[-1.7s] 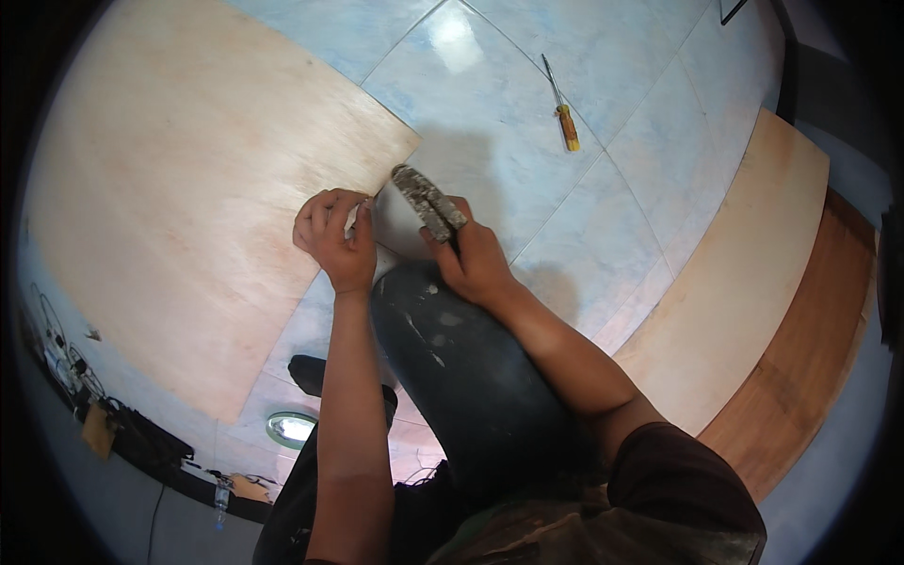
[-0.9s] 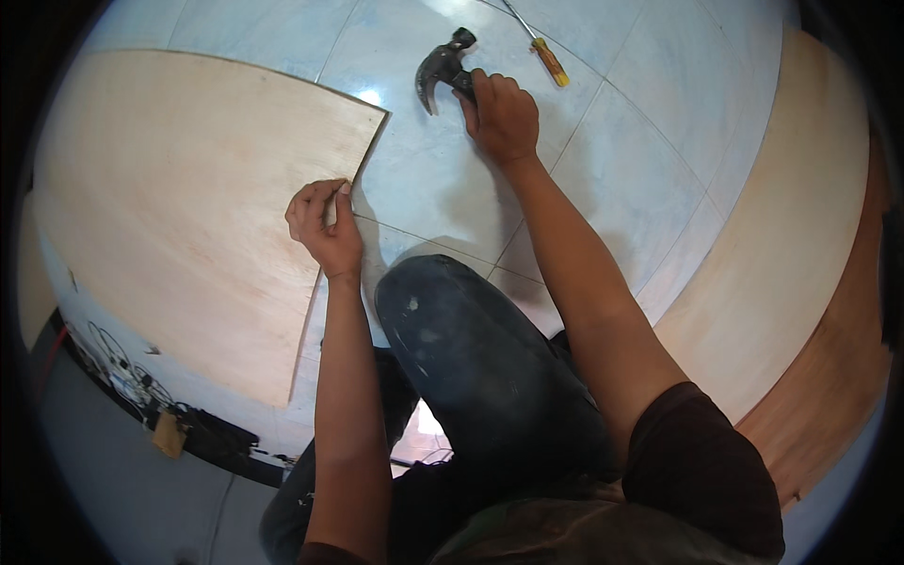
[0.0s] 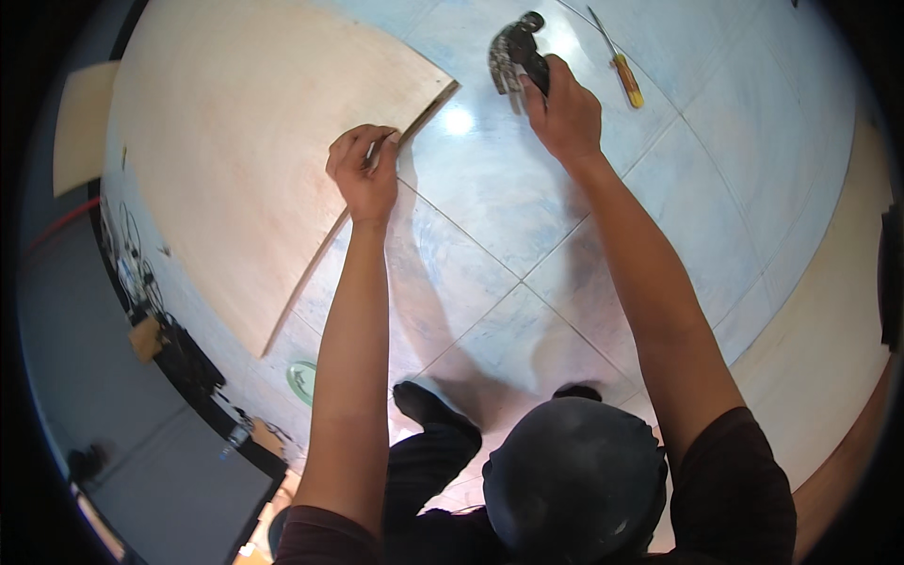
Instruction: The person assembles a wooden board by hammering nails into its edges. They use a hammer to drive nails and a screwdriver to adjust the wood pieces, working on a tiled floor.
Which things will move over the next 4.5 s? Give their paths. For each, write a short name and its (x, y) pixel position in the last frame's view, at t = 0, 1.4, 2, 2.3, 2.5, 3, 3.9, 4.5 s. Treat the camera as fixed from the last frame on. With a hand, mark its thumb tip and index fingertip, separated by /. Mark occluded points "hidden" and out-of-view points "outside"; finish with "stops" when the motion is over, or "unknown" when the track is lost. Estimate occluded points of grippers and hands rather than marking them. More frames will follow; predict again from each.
claw hammer with black handle: (524, 59) (395, 129) (393, 124) (384, 132) (385, 128) (391, 128) (382, 124) (380, 122)
right hand: (522, 82)/(543, 62) (422, 151)/(438, 135) (422, 150)/(439, 138) (418, 153)/(436, 143) (418, 154)/(437, 142) (421, 152)/(435, 135) (413, 152)/(423, 128) (412, 153)/(419, 124)

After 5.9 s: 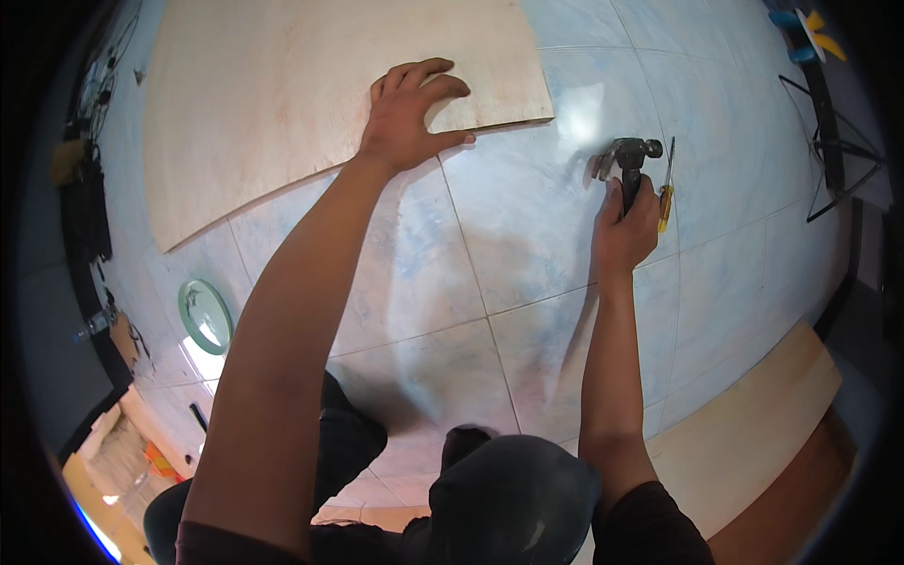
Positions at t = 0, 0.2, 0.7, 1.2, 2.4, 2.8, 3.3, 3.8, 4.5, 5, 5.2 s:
claw hammer with black handle: (630, 162) (637, 167) (625, 165) (630, 170) (629, 187) stops
small metal nail: hidden hidden hidden hidden hidden hidden hidden hidden (260, 314) (286, 348) (283, 347)
left hand: (465, 136)/(463, 93) (460, 132)/(464, 81) (432, 147)/(456, 86) (217, 357)/(212, 319) (211, 312)/(202, 309) (206, 298)/(204, 299) (197, 322)/(195, 321) (198, 319)/(197, 309) (257, 323)/(254, 309) (284, 353)/(278, 340) (283, 350)/(276, 338)
right hand: (617, 183)/(641, 178) (617, 180)/(641, 178) (611, 181)/(634, 177) (622, 180)/(642, 175) (513, 216)/(538, 182) (511, 224)/(530, 186) stops

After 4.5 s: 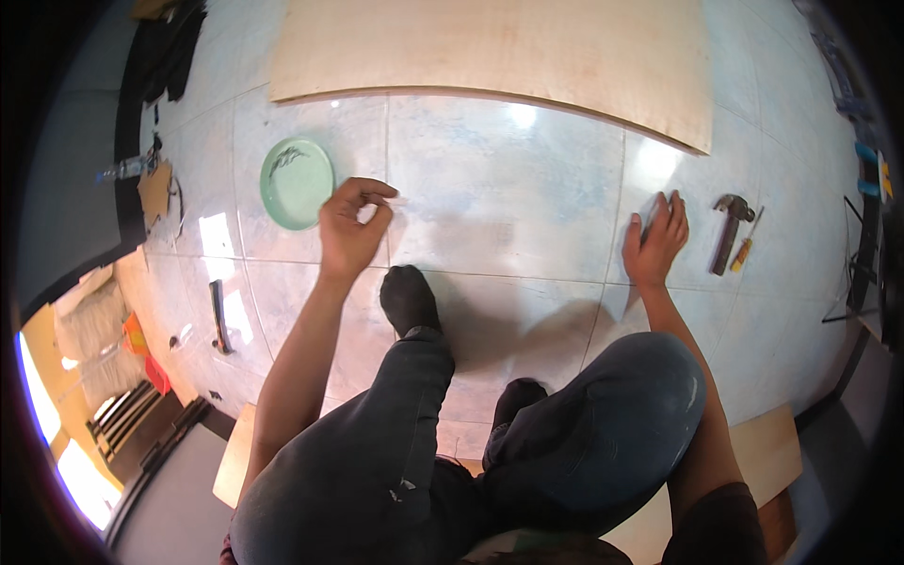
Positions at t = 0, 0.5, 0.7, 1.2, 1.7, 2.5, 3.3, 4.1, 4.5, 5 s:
small metal nail: (391, 201) (387, 248) (378, 247) (369, 250) hidden hidden hidden hidden hidden (385, 221)
left hand: (381, 209)/(388, 193) (381, 253)/(380, 237) (376, 251)/(373, 236) (368, 253)/(364, 241) (313, 297)/(313, 296) (310, 300)/(310, 299) (306, 301)/(307, 300) (301, 298)/(303, 297) (302, 300)/(303, 298) (378, 229)/(377, 222)
right hand: (636, 218)/(663, 195) (640, 216)/(666, 193) (640, 216)/(665, 192) (638, 215)/(664, 192) (560, 101)/(551, 59) (525, 80)/(522, 61) (510, 102)/(542, 9) (597, 112)/(618, 68) (606, 113)/(622, 72) (687, 126)/(721, 98)

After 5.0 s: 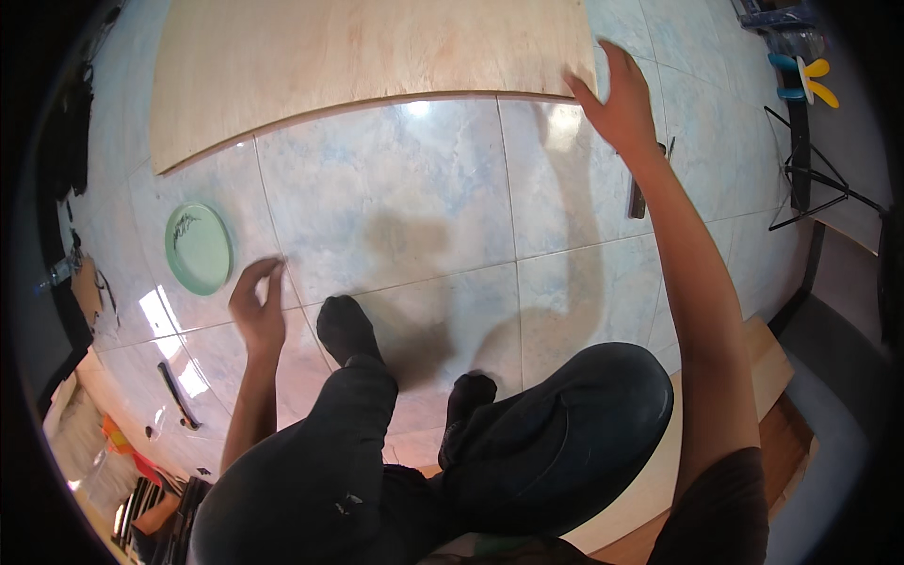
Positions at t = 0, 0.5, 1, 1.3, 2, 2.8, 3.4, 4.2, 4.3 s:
claw hammer with black handle: (638, 195) (645, 154) (643, 156) (636, 167) (590, 122) (497, 85) stops
small metal nail: (282, 260) (448, 70) (467, 83) stops
left hand: (278, 270)/(275, 264) (428, 71)/(433, 62) (443, 81)/(455, 70) (447, 82)/(460, 75) (458, 88)/(459, 68) (467, 99)/(473, 64) (461, 96)/(466, 60) stops
right hand: (568, 78)/(602, 41) (619, 170)/(646, 165) (628, 169)/(646, 168) (623, 177)/(638, 182) (560, 132)/(558, 132) (490, 106)/(492, 97) (479, 107)/(487, 110) (481, 99)/(489, 113) (482, 100)/(490, 114)

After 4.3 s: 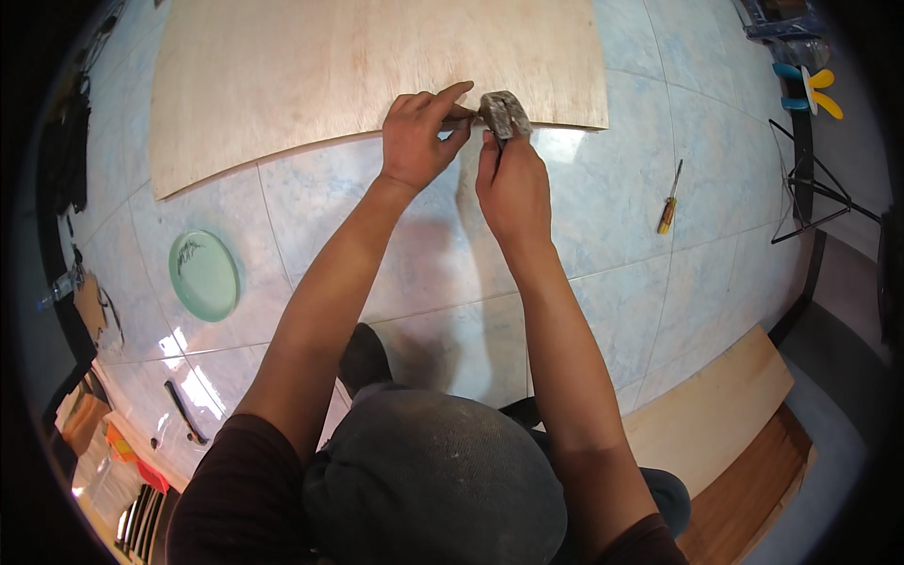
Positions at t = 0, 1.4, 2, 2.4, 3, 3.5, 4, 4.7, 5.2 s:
left hand: (464, 122)/(471, 87) (446, 84)/(431, 38) stops
right hand: (491, 132)/(498, 144) (485, 132)/(492, 141) (482, 126)/(502, 131) (477, 125)/(495, 127) (471, 120)/(484, 130) (479, 127)/(489, 134) (476, 136)/(493, 141) (484, 124)/(497, 134) (479, 127)/(493, 131)

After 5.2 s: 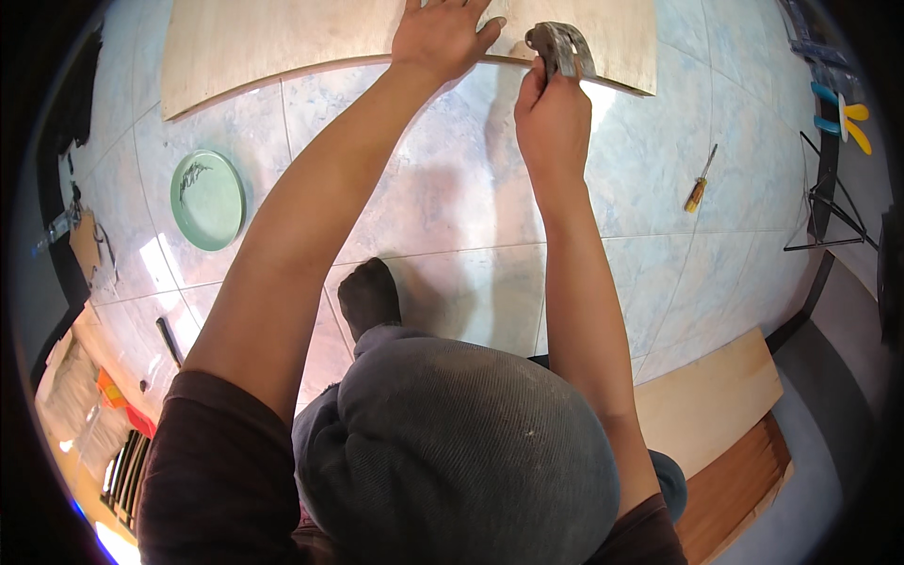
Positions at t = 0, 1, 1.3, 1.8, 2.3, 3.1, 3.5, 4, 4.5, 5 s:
claw hammer with black handle: (559, 51) (709, 248) (635, 302) (652, 263) (673, 259) hidden hidden hidden (693, 323) hidden
large framed plywood board: (353, 30) (353, 30) (353, 30) (353, 30) (353, 30) outside outside outside hidden hidden
left hand: (499, 19)/outside (497, 57)/outside (476, 67)/outside (289, 94)/(253, 36) unknown
right hand: (530, 67)/(541, 75) (707, 262)/(713, 250) (643, 316)/(646, 311) (654, 280)/(663, 280) (669, 267)/(678, 271) (640, 67)/(642, 92) (639, 54)/(657, 89) (687, 72)/(690, 99) unknown

